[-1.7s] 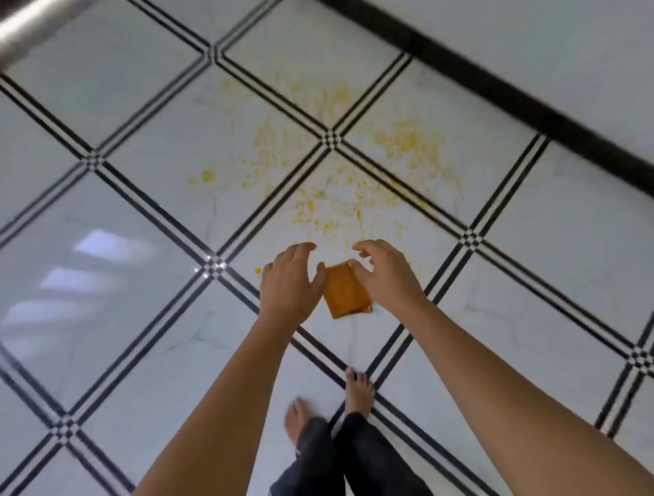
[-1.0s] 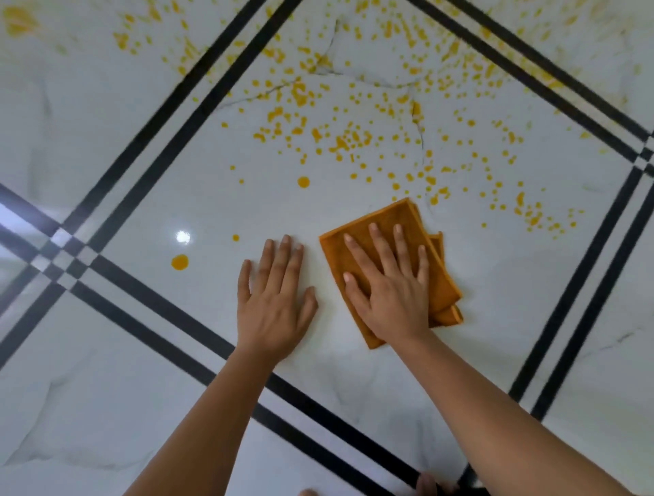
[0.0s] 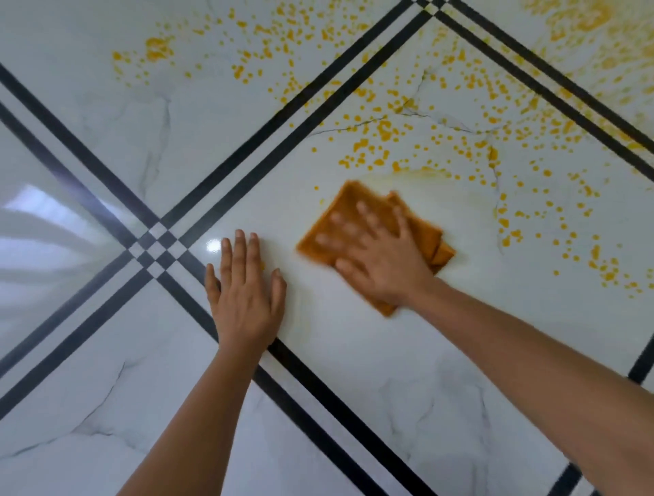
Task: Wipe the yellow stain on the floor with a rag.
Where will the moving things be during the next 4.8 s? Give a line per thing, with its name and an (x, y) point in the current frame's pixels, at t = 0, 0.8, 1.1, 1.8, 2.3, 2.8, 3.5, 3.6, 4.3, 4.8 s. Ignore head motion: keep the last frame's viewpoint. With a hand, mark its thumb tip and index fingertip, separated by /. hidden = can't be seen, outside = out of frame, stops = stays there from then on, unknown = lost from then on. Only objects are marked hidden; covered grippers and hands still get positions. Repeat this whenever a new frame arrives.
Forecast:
orange rag: (373, 245) (282, 253) (291, 247) (401, 182) (486, 148) (571, 164) (598, 271) outside outside outside
left hand: (277, 268)/(249, 231) (239, 289)/(202, 259) (239, 288)/(203, 256) (312, 242)/(282, 200) (411, 195)/(385, 152) (461, 226)/(432, 191) (513, 237)/(485, 198) (525, 232)/(495, 192) (579, 178)/(552, 140) (578, 156)/(550, 118)
right hand: (338, 256)/(323, 227) (238, 281)/(224, 238) (255, 278)/(237, 243) (360, 180)/(368, 146) (443, 149)/(448, 115) (525, 163)/(527, 132) (564, 285)/(547, 250) (618, 253)/(600, 218) outside (618, 160)/(605, 130)

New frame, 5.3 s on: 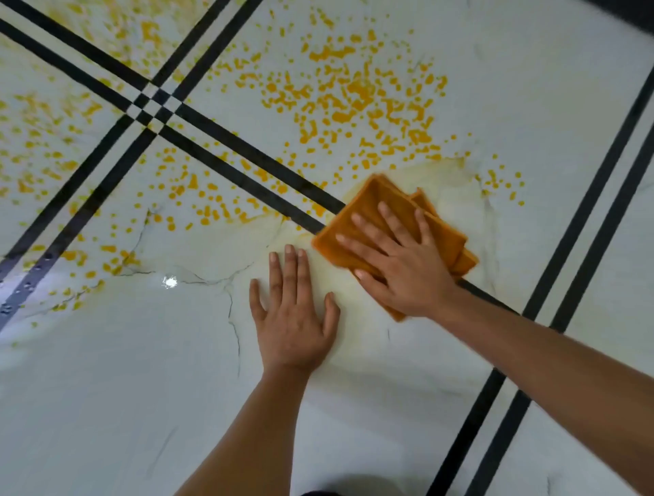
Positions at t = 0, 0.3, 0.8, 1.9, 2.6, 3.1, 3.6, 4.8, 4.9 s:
orange rag: (392, 243) (392, 213) (410, 200) (484, 197) (384, 122) (378, 85) (389, 67) (304, 1) outside
left hand: (326, 292)/(295, 254) (325, 293)/(295, 254) (325, 291)/(294, 254) (530, 210)/(528, 159) (430, 111)/(400, 73) (422, 85)/(414, 45) (433, 68)/(424, 26) outside outside
right hand: (358, 263)/(345, 223) (354, 238)/(343, 200) (365, 210)/(367, 171) (605, 197)/(602, 178) (515, 137)/(515, 116) (474, 46)/(483, 22) (474, 47)/(480, 27) (401, 22)/(406, 3) (402, 23)/(407, 5)

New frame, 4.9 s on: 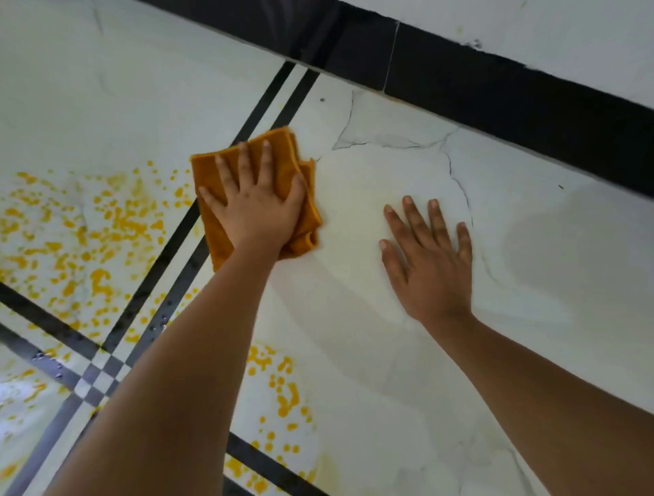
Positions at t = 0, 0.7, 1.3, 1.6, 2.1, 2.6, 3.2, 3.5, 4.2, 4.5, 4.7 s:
orange rag: (255, 198) (272, 316) (282, 476) outside (406, 487) (464, 370) (345, 482) outside outside outside outside
left hand: (300, 175)/(267, 142) (327, 306)/(307, 251) (339, 469)/(319, 400) outside/(313, 452) (467, 461)/(417, 399) (528, 372)/(494, 309) (398, 457)/(351, 395) (272, 477)/(226, 426) outside outside outside
right hand: (388, 243)/(393, 209) (387, 263)/(392, 217) (393, 432)/(391, 373) (413, 475)/(405, 409) (574, 473)/(570, 402) (609, 456)/(609, 393) (469, 483)/(462, 418) outside/(349, 434) outside/(140, 488) outside outside

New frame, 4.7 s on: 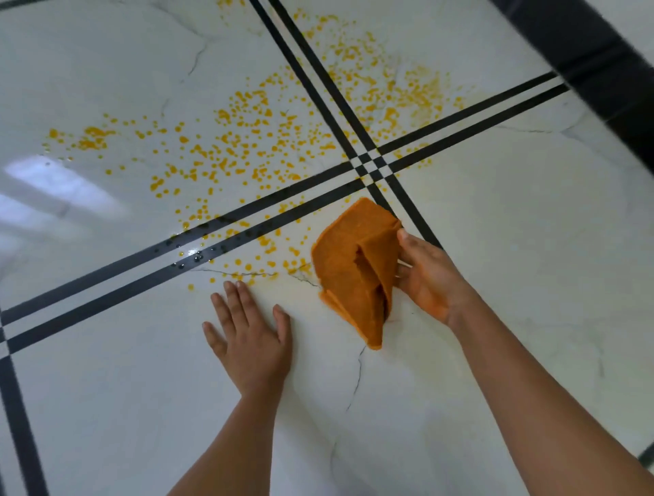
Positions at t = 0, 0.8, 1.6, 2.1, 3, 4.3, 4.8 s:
orange rag: (358, 268) (366, 258) (249, 268) (215, 264) (237, 279) (207, 261) (235, 239)
left hand: (274, 309)/(234, 283) (274, 309)/(233, 281) (169, 316)/(128, 290) (168, 316)/(125, 289) stops
right hand: (397, 231)/(383, 231) (321, 250)/(332, 216) (214, 287)/(203, 250) (181, 280)/(173, 242) (211, 300)/(194, 265) (170, 277)/(162, 241) (201, 250)/(195, 216)

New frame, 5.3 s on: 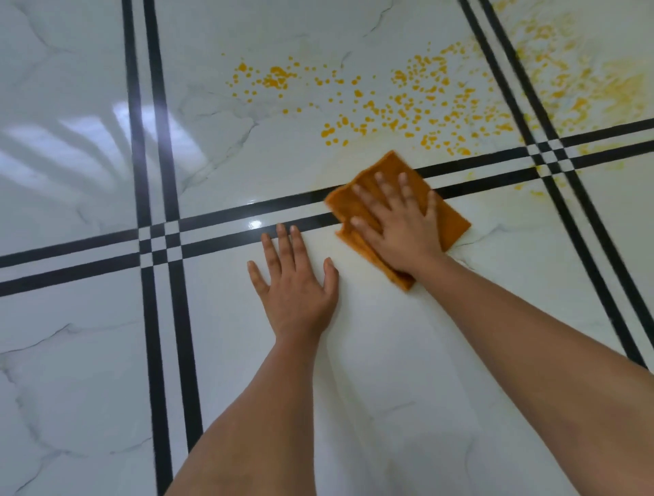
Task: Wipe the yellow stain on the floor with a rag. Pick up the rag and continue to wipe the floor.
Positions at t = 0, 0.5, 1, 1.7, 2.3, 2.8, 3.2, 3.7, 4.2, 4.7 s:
orange rag: (396, 219) (401, 227) (538, 208) (598, 141) (639, 137) outside outside outside outside hidden
left hand: (326, 260)/(289, 225) (446, 202)/(398, 184) (581, 219)/(582, 185) (640, 149)/(638, 121) outside outside outside outside outside unknown
right hand: (354, 214)/(359, 177) (548, 234)/(545, 213) outside/(653, 202) outside outside outside outside outside outside unknown

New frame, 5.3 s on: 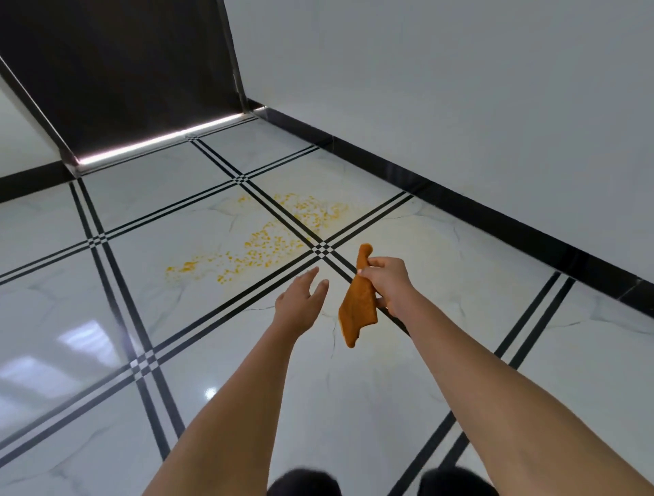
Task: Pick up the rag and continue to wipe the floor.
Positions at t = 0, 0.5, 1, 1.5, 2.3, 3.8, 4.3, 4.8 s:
orange rag: (358, 300) (345, 183) hidden outside outside (259, 196) (240, 197) (255, 203)
left hand: (326, 278)/(316, 265) (301, 167)/(316, 202) unknown
right hand: (359, 269)/(363, 261) (357, 128)/(351, 153) unknown

